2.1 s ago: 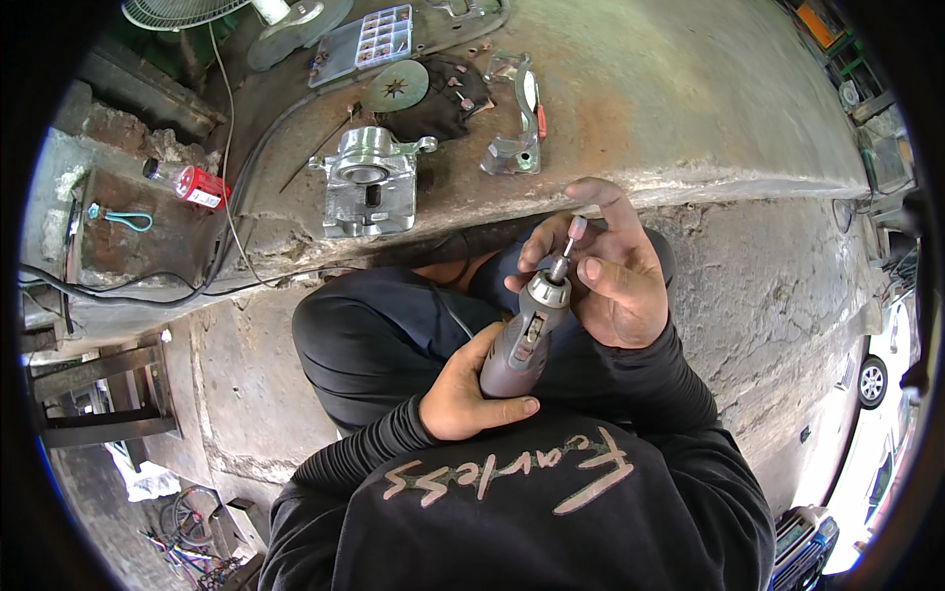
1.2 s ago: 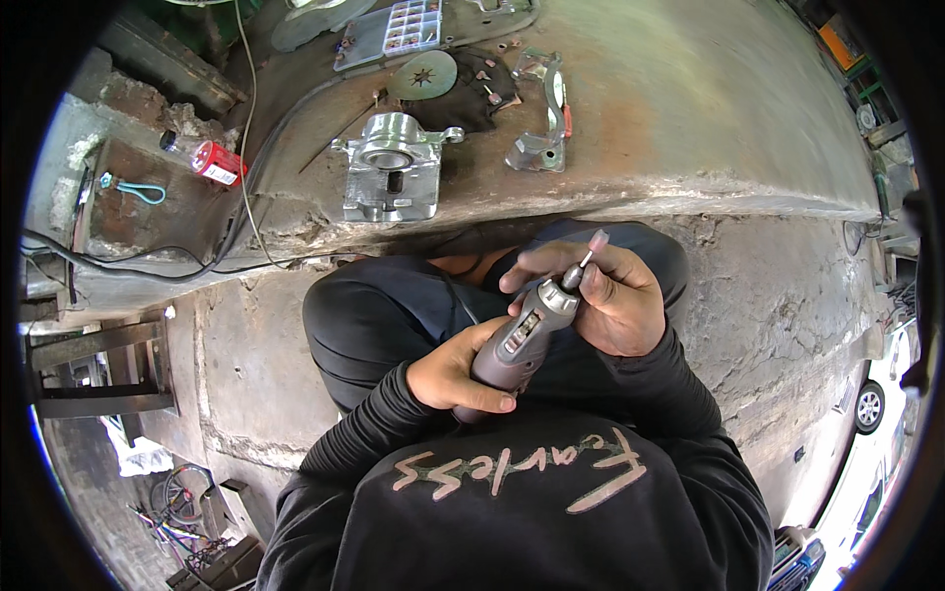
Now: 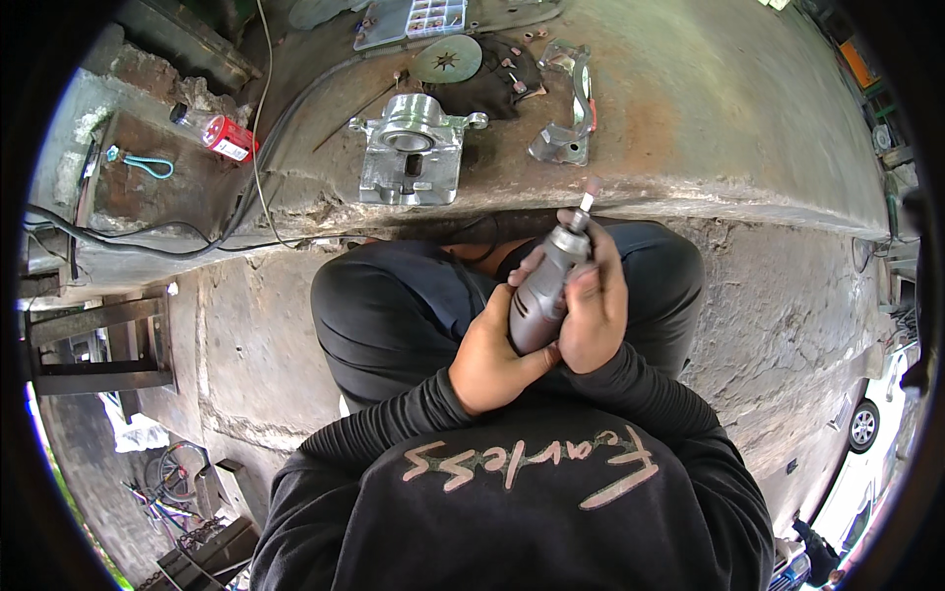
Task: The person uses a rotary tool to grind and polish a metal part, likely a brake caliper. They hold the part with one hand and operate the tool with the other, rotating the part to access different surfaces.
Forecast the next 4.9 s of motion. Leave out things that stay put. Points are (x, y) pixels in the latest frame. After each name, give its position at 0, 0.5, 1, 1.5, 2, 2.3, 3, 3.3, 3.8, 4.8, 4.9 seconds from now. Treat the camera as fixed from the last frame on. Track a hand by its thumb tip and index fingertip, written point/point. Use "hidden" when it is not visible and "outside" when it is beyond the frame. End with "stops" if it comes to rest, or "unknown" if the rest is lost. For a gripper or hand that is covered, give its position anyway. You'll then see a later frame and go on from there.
gray rotary tool: (546, 287) (541, 269) (549, 264) (548, 261) (534, 235) (594, 210) (524, 137) (508, 154) (508, 149) (517, 142) (522, 142)
left hand: (561, 348)/(529, 290) (559, 337)/(521, 270) (562, 345)/(511, 261) (553, 344)/(508, 259) (542, 308)/(501, 236) (498, 275)/(469, 195) (389, 201)/(380, 188) (388, 203)/(383, 192) (388, 203)/(385, 194) (397, 206)/(378, 190) (389, 201)/(373, 184)
right hand: (588, 263)/(560, 217) (590, 240)/(534, 216) (575, 240)/(531, 244) (572, 247)/(534, 240) (542, 300)/(554, 230) (580, 286)/(602, 204) (595, 113)/(507, 102) (588, 120)/(494, 113) (582, 118)/(490, 113) (585, 104)/(500, 104) (589, 117)/(502, 109)

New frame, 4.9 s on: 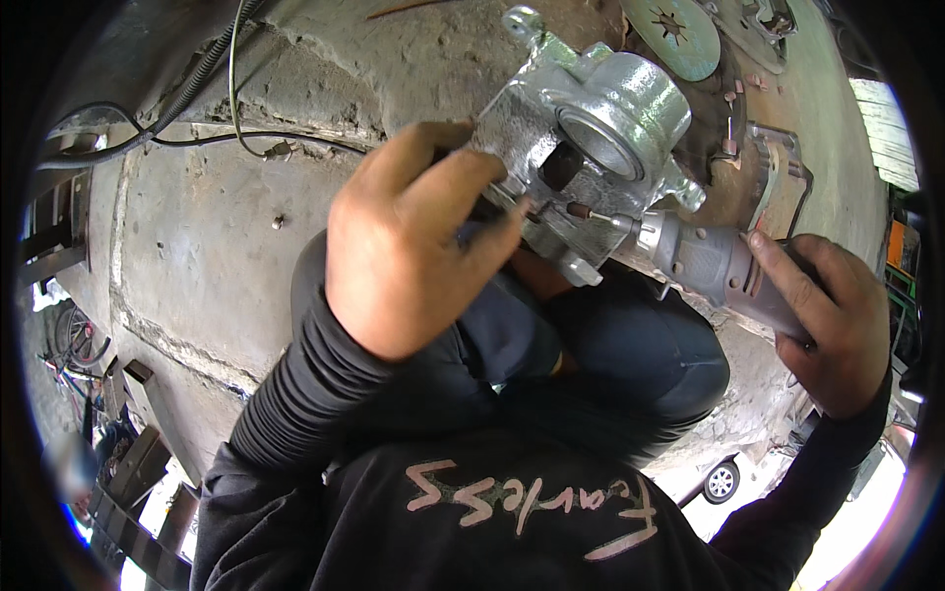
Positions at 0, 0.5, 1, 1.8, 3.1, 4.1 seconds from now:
gray rotary tool: (723, 267) (665, 302) (652, 292) (643, 282) (644, 276) (639, 274)
left hand: (493, 203)/(484, 163) (504, 158)/(487, 107) (504, 143)/(490, 105) stops
right hand: (793, 318)/(754, 238) (698, 386)/(707, 286) (714, 376)/(693, 284) (709, 368)/(684, 275) (723, 361)/(690, 270) (706, 369)/(700, 264)

